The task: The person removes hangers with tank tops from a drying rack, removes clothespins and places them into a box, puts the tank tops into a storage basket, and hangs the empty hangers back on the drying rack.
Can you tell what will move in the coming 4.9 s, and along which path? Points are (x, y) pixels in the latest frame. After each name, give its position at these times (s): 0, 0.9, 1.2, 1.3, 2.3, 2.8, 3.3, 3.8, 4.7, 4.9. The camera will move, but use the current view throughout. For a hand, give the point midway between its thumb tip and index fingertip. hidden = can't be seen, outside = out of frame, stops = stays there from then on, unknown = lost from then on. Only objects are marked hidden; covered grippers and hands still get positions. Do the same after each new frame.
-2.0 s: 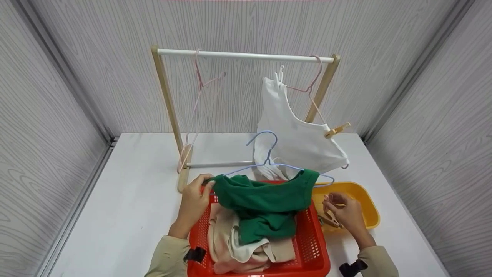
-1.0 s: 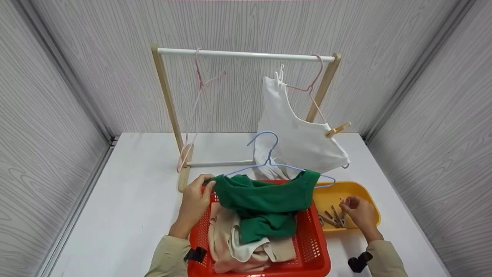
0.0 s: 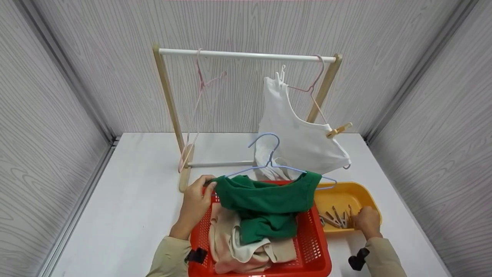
blue hanger: (270, 167) (271, 168) (271, 167) (271, 167) (272, 169) (273, 170) (273, 170) (268, 170) (260, 174) (260, 175)
left hand: (213, 177) (213, 176) (213, 177) (214, 177) (214, 178) (215, 178) (215, 178) (217, 176) (223, 175) (223, 176)
right hand: (351, 214) (349, 204) (346, 198) (345, 196) (332, 182) (314, 177) (313, 178) (312, 178) (302, 181) (304, 182)

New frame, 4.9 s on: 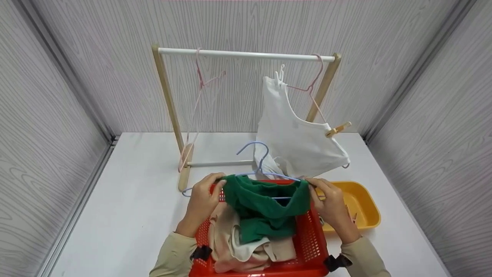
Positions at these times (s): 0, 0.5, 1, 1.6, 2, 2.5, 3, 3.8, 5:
right hand: (304, 181) (319, 179) (324, 180) (327, 185) (322, 190) (310, 205) (294, 224) (283, 238) (298, 202)

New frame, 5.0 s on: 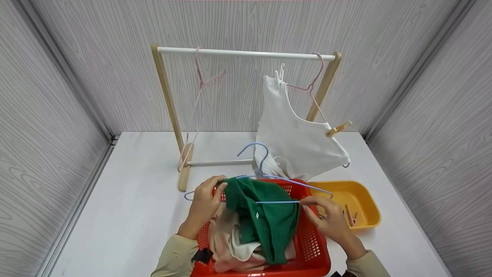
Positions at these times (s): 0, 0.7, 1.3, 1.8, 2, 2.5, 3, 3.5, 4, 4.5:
blue hanger: (260, 177) (261, 178) (262, 180) (264, 180) (265, 180) (273, 180) (292, 176) (309, 171) (313, 167) (306, 166)
left hand: (224, 178) (225, 178) (227, 179) (227, 180) (226, 180) (222, 180) (216, 178) (212, 178) (214, 180) (227, 218)
right hand: (298, 202) (311, 187) (308, 188) (308, 189) (310, 189) (319, 190) (337, 188) (352, 188) (357, 189) (350, 187)

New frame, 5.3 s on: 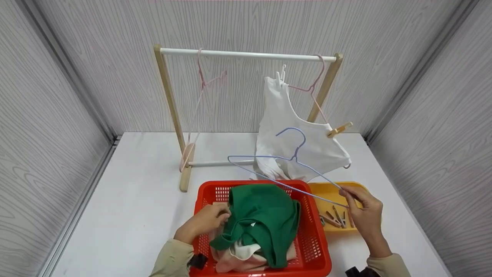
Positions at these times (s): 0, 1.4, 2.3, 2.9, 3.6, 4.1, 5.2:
blue hanger: (292, 163) (270, 111) (265, 88) (260, 87) (257, 91) (251, 92) (252, 93)
left hand: (227, 213) (231, 208) (232, 207) (233, 208) (233, 209) (234, 209) (239, 203)
right hand: (339, 186) (309, 145) (298, 125) (290, 121) (278, 128) (274, 136) (289, 150)

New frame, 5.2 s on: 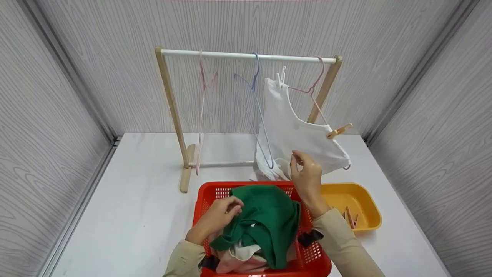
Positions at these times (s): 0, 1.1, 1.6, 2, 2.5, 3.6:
left hand: (239, 203) (246, 199) (249, 196) (251, 192) (255, 185) (257, 167)
right hand: (289, 151) (335, 143) (333, 141) (331, 143) (329, 144) (328, 145)

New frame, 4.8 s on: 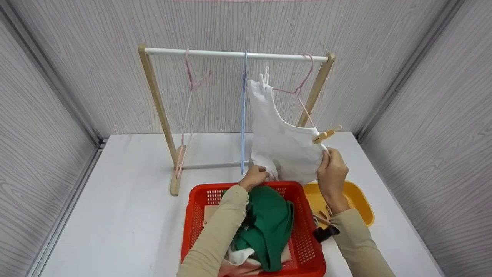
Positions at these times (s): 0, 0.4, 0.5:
white clothespin: (264, 80) (272, 74) (272, 73)

